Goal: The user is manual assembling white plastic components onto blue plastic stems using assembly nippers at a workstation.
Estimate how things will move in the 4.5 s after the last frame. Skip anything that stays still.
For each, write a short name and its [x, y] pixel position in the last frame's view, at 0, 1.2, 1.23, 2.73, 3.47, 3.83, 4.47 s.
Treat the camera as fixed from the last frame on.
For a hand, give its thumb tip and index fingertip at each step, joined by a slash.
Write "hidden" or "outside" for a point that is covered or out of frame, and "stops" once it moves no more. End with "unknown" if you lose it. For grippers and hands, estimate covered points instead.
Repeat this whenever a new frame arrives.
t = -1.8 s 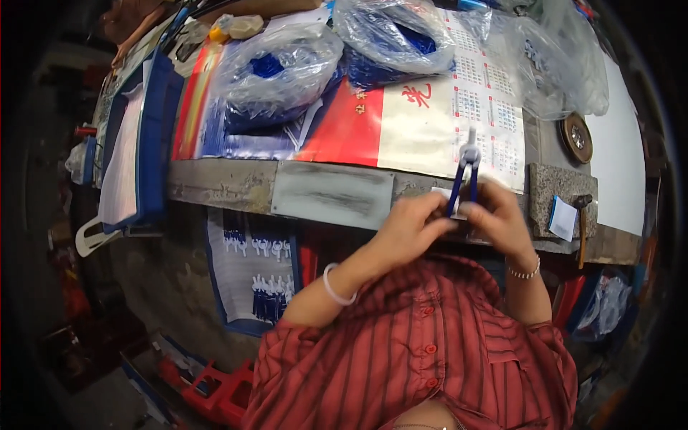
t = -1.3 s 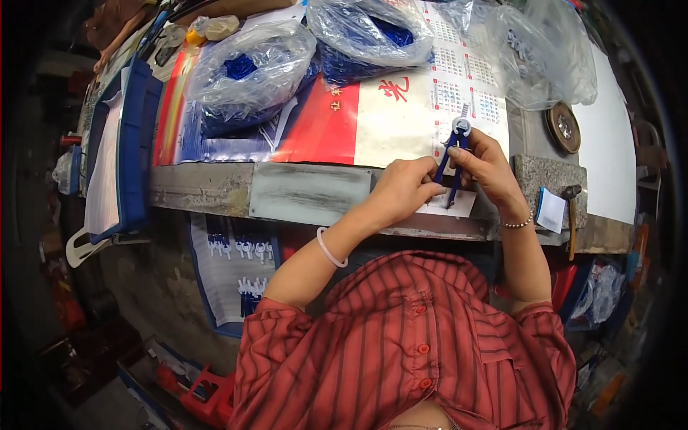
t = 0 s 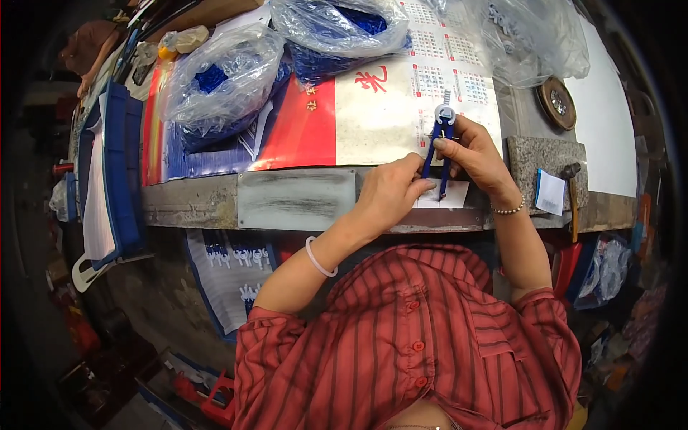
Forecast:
blue drawing compass with white head: [441, 141] [441, 142] [442, 141] [249, 261] [223, 239] stops
blue drawing compass with white head: hidden hidden hidden hidden [257, 311] [250, 307] [202, 321]
left hand: [429, 184]/[416, 174] [427, 184]/[419, 170] [428, 184]/[419, 170] [240, 260]/[247, 255] [236, 271]/[228, 265] [260, 304]/[251, 298] [214, 316]/[201, 314]
right hand: [436, 141]/[432, 131] [438, 141]/[434, 131] [439, 141]/[434, 131] [342, 264]/[317, 254] [350, 271]/[335, 259] [345, 284]/[331, 274] [342, 295]/[329, 283]

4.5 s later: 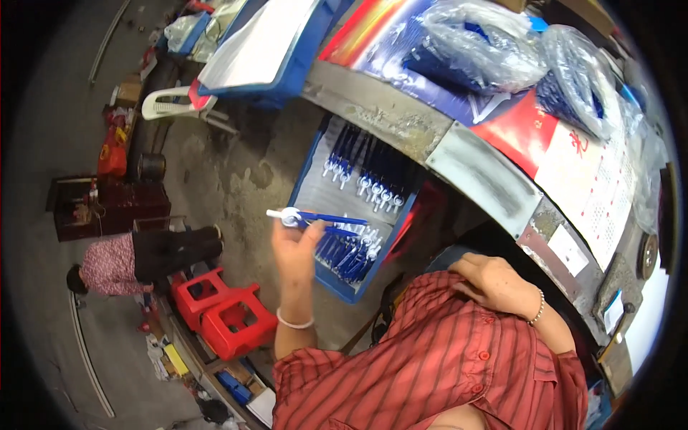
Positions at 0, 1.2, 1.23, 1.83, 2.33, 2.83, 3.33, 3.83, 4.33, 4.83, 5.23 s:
blue drawing compass with white head: [317, 220] [538, 239] [536, 241] [534, 241] [528, 235] [551, 238] [557, 250] [553, 253] [557, 250] [538, 268] [506, 232]
small blue plastic strip: hidden hidden hidden hidden [611, 96] [598, 222] [579, 248] [560, 252] [561, 244] hidden hidden
left hand: [318, 223]/[304, 212] [528, 256]/[539, 234] [526, 260]/[538, 235] [524, 263]/[536, 237] [518, 254]/[528, 227] [539, 259]/[545, 228] [542, 269]/[551, 242] [542, 274]/[550, 246] [543, 267]/[547, 253] [525, 260]/[530, 271] [492, 233]/[499, 240]
right hand: [461, 284]/[458, 267] [591, 103]/[588, 94] [589, 103]/[585, 94] [579, 99]/[576, 96] [606, 107]/[606, 104] [596, 225]/[591, 223] [580, 250]/[573, 246] [559, 259]/[560, 250] [558, 252]/[566, 233] [582, 226]/[568, 217] [478, 39]/[477, 38]

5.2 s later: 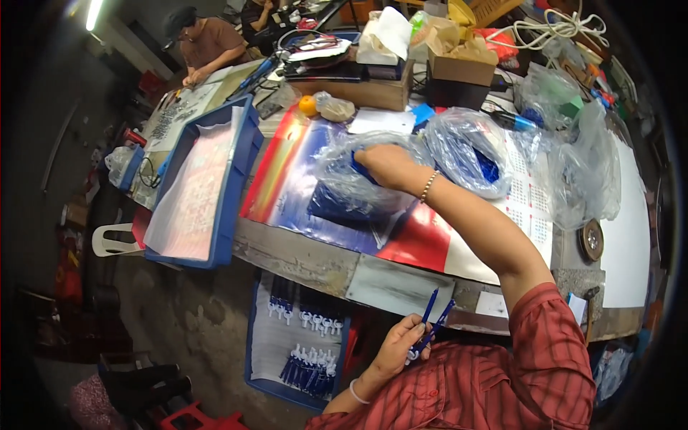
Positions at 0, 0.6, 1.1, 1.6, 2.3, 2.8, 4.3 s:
blue drawing compass with white head: [429, 326] [428, 319] [461, 312] [480, 318] [477, 317] [495, 319] [484, 315]
small blue plastic strip: hidden [423, 173] [506, 290] [500, 306] [478, 316] hidden hidden
left hand: [421, 328]/[429, 330] [421, 320]/[428, 323] [453, 316]/[458, 315] [468, 326]/[472, 318] [468, 329]/[471, 322] [480, 332]/[482, 328] [473, 322]/[474, 326]
right hand: [369, 167]/[368, 166] [425, 192]/[425, 182] [508, 287]/[504, 286] [505, 305]/[500, 304] [483, 312]/[485, 307] [495, 312]/[494, 317] [480, 299]/[482, 309]

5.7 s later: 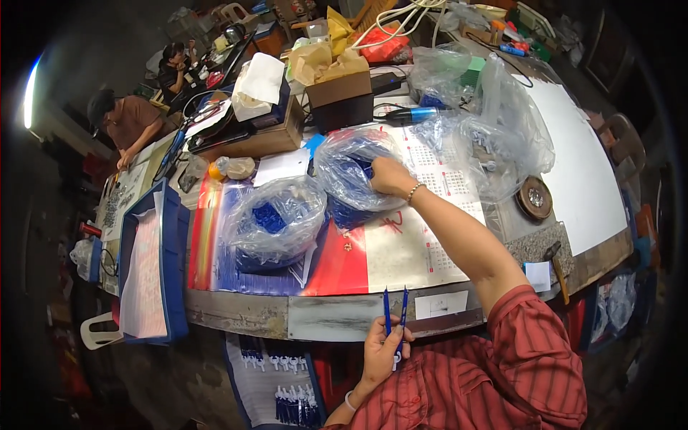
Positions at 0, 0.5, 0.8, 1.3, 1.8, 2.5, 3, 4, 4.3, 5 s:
blue drawing compass with white head: [394, 326] [389, 325] [393, 327] [377, 314] [399, 301] [411, 309] [421, 321] [398, 338] [377, 340] [373, 336]
small blue plastic strip: hidden hidden [380, 161] [410, 279] [424, 316] [430, 319] [429, 313] hidden hidden hidden
left hand: [398, 329]/[397, 321] [393, 330]/[392, 323] [396, 334]/[396, 325] [383, 318]/[380, 308] [411, 312]/[401, 296] [416, 318]/[413, 306] [408, 319]/[425, 315] [388, 336]/[402, 335] [369, 337]/[379, 336] [367, 335]/[373, 334]
right hand: [376, 180]/[380, 177] [385, 172]/[391, 167] [384, 172]/[392, 172] [418, 289]/[424, 286] [433, 322]/[434, 312] [435, 324]/[430, 313] [435, 310]/[434, 306] [391, 284]/[380, 277] [280, 218]/[276, 213] [292, 211]/[292, 208]

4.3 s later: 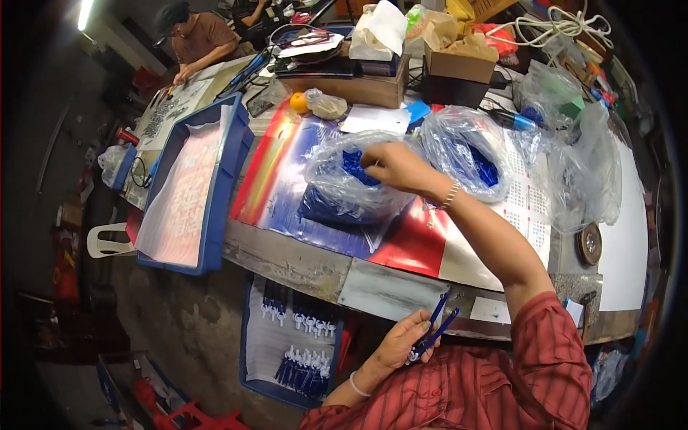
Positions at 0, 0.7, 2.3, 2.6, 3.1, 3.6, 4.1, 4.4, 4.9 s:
blue drawing compass with white head: [432, 328] [425, 322] [475, 317] [481, 318] [477, 330] [479, 330] [487, 318] stops
small blue plastic strip: hidden [395, 153] [458, 317] [461, 315] [463, 315] [465, 316] stops
left hand: [426, 323]/[434, 324] [420, 319]/[425, 320] [468, 329]/[467, 317] [467, 329]/[467, 321] [467, 331]/[468, 327] [471, 333]/[471, 327] [476, 330]/[475, 320] stops
right hand: [373, 171]/[368, 164] [396, 169]/[393, 165] [484, 316]/[482, 312] [491, 312]/[511, 289] [485, 311]/[480, 316] [485, 317]/[481, 311] [492, 324]/[500, 306] [487, 323]/[493, 309] [485, 322]/[493, 310]

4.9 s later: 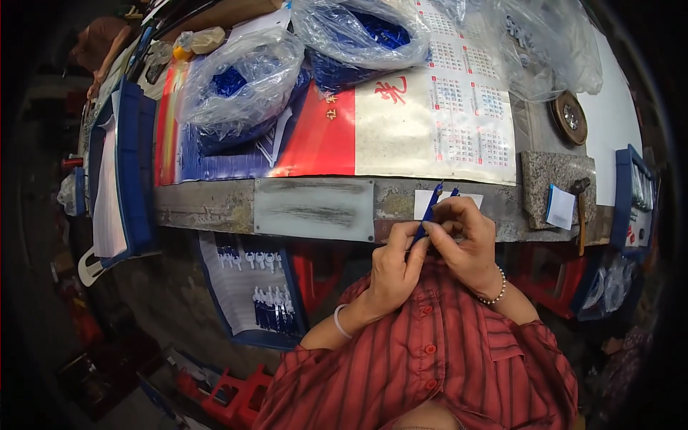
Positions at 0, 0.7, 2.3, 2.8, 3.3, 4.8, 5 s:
blue drawing compass with white head: [430, 217] [427, 226] [333, 218] [341, 212] [337, 216] [397, 218] [403, 220]
small blue plastic strip: [427, 218] [442, 223] [362, 117] stops
left hand: [423, 239]/[419, 225] [410, 228]/[421, 225] [324, 221]/[333, 215] [327, 215]/[338, 208] [323, 221]/[329, 213] [387, 221]/[394, 217] [394, 221]/[400, 217]
right hand: [433, 225]/[440, 208] [456, 209]/[455, 201] [365, 157]/[345, 135] [398, 50]/[373, 19] [376, 41]/[374, 38] [455, 160]/[453, 145] [453, 166]/[452, 152]

